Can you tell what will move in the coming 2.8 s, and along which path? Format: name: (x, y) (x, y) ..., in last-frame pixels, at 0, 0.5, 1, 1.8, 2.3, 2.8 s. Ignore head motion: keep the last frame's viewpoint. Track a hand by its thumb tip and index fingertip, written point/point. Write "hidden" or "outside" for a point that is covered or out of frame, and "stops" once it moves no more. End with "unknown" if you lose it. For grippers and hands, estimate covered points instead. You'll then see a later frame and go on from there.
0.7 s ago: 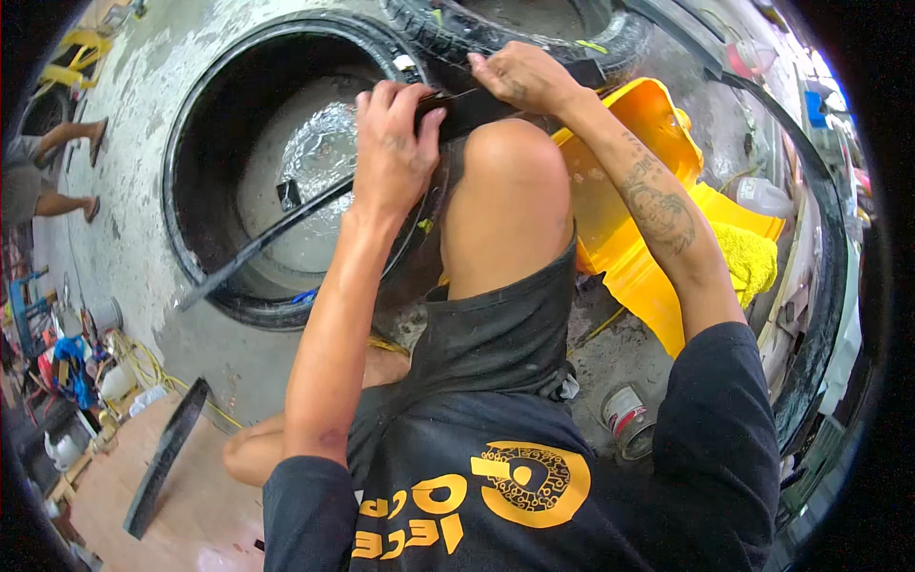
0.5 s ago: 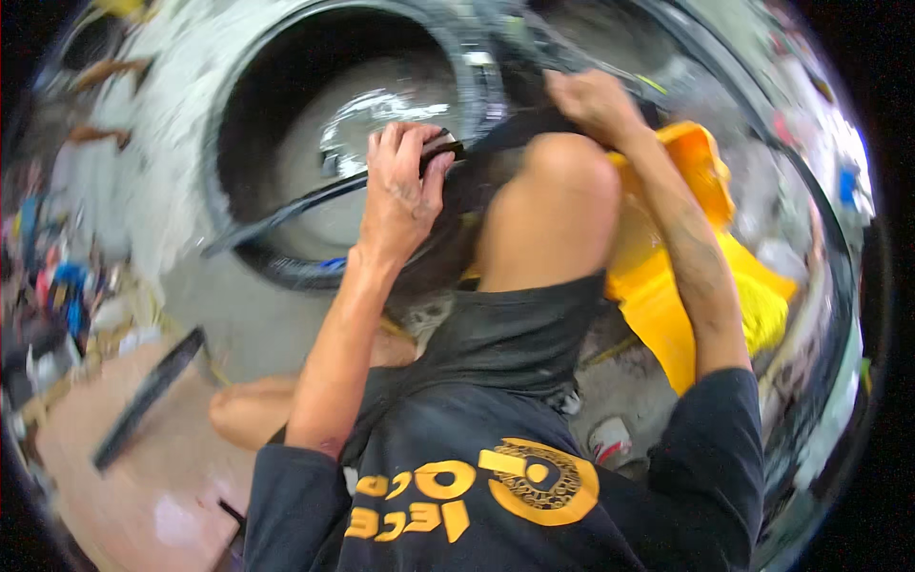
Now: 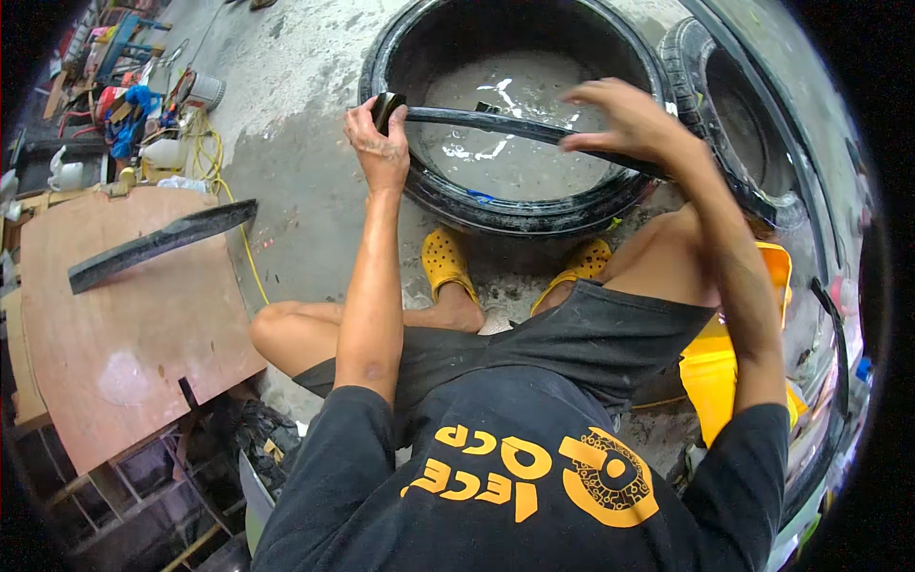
long black plastic trim piece: (550, 134) (520, 122) (518, 127) (518, 139) (536, 147) (532, 142)
small folded dark sandpaper: (386, 109) (423, 88) (449, 88) (498, 118) (516, 126) (418, 93)
left hand: (403, 106)/(379, 98) (467, 101)/(455, 93) (459, 93)/(448, 86) (482, 114)/(474, 106) (500, 122)/(490, 110) (477, 102)/(463, 89)
right hand: (570, 143)/(575, 102) (530, 134)/(538, 121) (530, 133)/(536, 124) (502, 151)/(535, 143) (547, 166)/(559, 155) (534, 163)/(562, 161)

